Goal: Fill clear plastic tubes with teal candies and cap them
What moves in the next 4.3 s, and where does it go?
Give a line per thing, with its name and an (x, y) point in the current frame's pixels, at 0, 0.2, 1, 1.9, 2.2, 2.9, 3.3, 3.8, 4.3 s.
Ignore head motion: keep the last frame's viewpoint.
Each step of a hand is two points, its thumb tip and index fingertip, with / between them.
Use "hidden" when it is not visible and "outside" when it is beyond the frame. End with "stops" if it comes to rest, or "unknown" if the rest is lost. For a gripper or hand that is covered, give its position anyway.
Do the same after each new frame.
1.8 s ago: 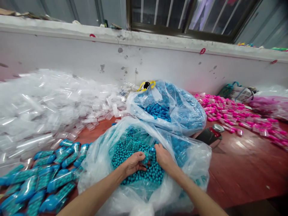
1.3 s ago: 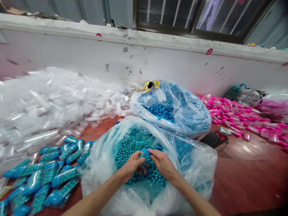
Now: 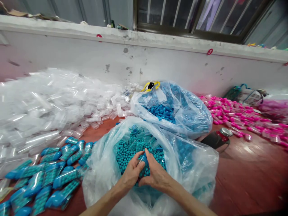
clear tube of teal candies: hidden hidden hidden hidden hidden (142, 150) (147, 153) (146, 156) (145, 157)
blue tube cap: hidden hidden hidden hidden hidden hidden (152, 146) (150, 149) (148, 151)
right hand: (140, 183)/(145, 150) (138, 179)/(143, 152) (163, 149)/(160, 148) (151, 156)/(150, 155) (154, 156)/(152, 157) (157, 151)/(153, 151) (153, 150)/(149, 147) (155, 149)/(150, 153) (153, 153)/(151, 160)

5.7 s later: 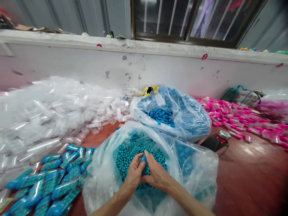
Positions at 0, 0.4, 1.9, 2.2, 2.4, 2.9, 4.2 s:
plastic bag of teal candies: (148, 171) (148, 171) (143, 165) stops
left hand: (148, 160)/(145, 154) (149, 160)/(148, 158) (158, 180)/(166, 179) (171, 183)/(178, 173) (174, 185)/(181, 174) (159, 184)/(165, 185) (139, 153)/(138, 153)
right hand: (142, 179)/(145, 151) (141, 178)/(142, 157) (188, 154)/(183, 155) (194, 153)/(189, 152) (200, 161)/(197, 161) (165, 162)/(162, 166) (153, 163)/(151, 165)

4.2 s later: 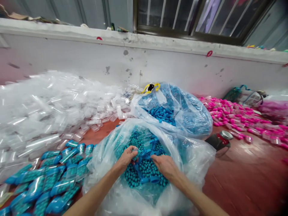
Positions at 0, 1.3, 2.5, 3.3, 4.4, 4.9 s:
clear tube of teal candies: (135, 154) (139, 157) (139, 163) (141, 163) (140, 166) (140, 168)
blue tube cap: hidden (150, 155) (142, 155) (142, 158) (143, 157) (143, 160)
left hand: (140, 151)/(138, 151) (141, 152)/(140, 152) (144, 158)/(143, 152) (146, 159)/(144, 154) (144, 160)/(144, 159) (144, 161)/(144, 156)
right hand: (153, 162)/(151, 163) (157, 160)/(150, 159) (146, 158)/(146, 162) (147, 162)/(146, 167) (147, 159)/(143, 157) (148, 162)/(147, 169)

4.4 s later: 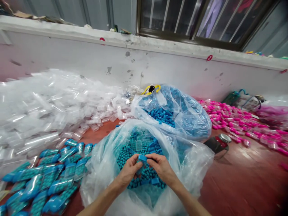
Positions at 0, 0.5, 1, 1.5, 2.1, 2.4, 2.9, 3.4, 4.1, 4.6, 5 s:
clear tube of teal candies: (139, 166) (140, 168) (139, 167) (140, 165) (133, 160) (83, 152) (72, 159) stops
blue tube cap: (142, 158) (142, 160) (142, 160) (141, 158) (136, 153) (89, 146) (80, 159) stops
clear tube of teal candies: hidden hidden hidden hidden hidden hidden hidden (136, 157) (134, 153) (139, 150) (142, 162)
blue tube cap: hidden hidden hidden hidden hidden hidden hidden hidden hidden (150, 149) (146, 154)
left hand: (144, 161)/(144, 159) (144, 161)/(143, 156) (144, 160)/(143, 157) (144, 161)/(143, 152) (137, 155)/(137, 150) (91, 147)/(90, 141) (132, 146)/(135, 142) (137, 153)/(139, 150) (138, 144)/(134, 141) (143, 149)/(142, 147) (148, 159)/(147, 155)
right hand: (147, 160)/(142, 157) (147, 163)/(146, 170) (148, 158)/(146, 148) (138, 182)/(141, 153) (140, 171)/(141, 148) (151, 163)/(147, 160) (135, 166)/(133, 167) (154, 165)/(152, 165) (146, 167)/(145, 167) (150, 150)/(146, 144) (149, 155)/(144, 151)

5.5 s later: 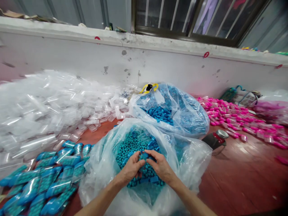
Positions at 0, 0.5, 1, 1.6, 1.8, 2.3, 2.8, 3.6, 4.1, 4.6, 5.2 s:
clear tube of teal candies: (140, 164) (140, 166) (139, 167) (141, 168) (142, 169) (93, 151) (90, 150) (84, 148) stops
blue tube cap: (144, 156) (142, 157) (142, 159) (141, 158) (141, 158) (101, 145) (92, 146) (78, 147) stops
left hand: (146, 160)/(145, 156) (146, 159)/(146, 154) (144, 161)/(143, 156) (145, 159)/(144, 154) (145, 159)/(144, 157) (104, 147)/(103, 141) (124, 154)/(128, 147) (134, 164)/(132, 166) (137, 168)/(140, 166) (126, 162)/(129, 156) (126, 163)/(130, 149)
right hand: (148, 158)/(143, 152) (150, 162)/(142, 162) (150, 163)/(146, 157) (136, 179)/(140, 152) (135, 179)/(141, 155) (149, 164)/(147, 161) (138, 161)/(136, 156) (156, 165)/(154, 166) (126, 143)/(123, 140) (129, 152)/(124, 151) (127, 153)/(124, 150)

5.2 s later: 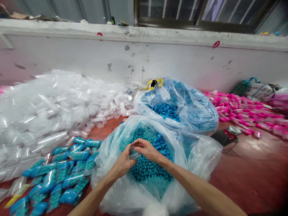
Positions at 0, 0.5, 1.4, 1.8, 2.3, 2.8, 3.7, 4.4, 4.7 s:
clear plastic tubes: (135, 155) (136, 156) (139, 155) (140, 153) (141, 148) (142, 158) (133, 158) (138, 163) (139, 163)
left hand: (134, 159)/(137, 145) (131, 167)/(137, 156) (140, 166)/(143, 155) (142, 159)/(143, 151) (141, 154)/(143, 148) (142, 170)/(146, 155) (131, 166)/(135, 155) (133, 168)/(140, 157) (134, 168)/(141, 156)
right hand: (134, 149)/(132, 146) (144, 156)/(143, 158) (149, 136)/(147, 137) (148, 134)/(145, 128) (148, 149)/(144, 139) (146, 153)/(138, 142) (137, 151)/(135, 146) (138, 152)/(138, 154) (140, 153)/(138, 156)

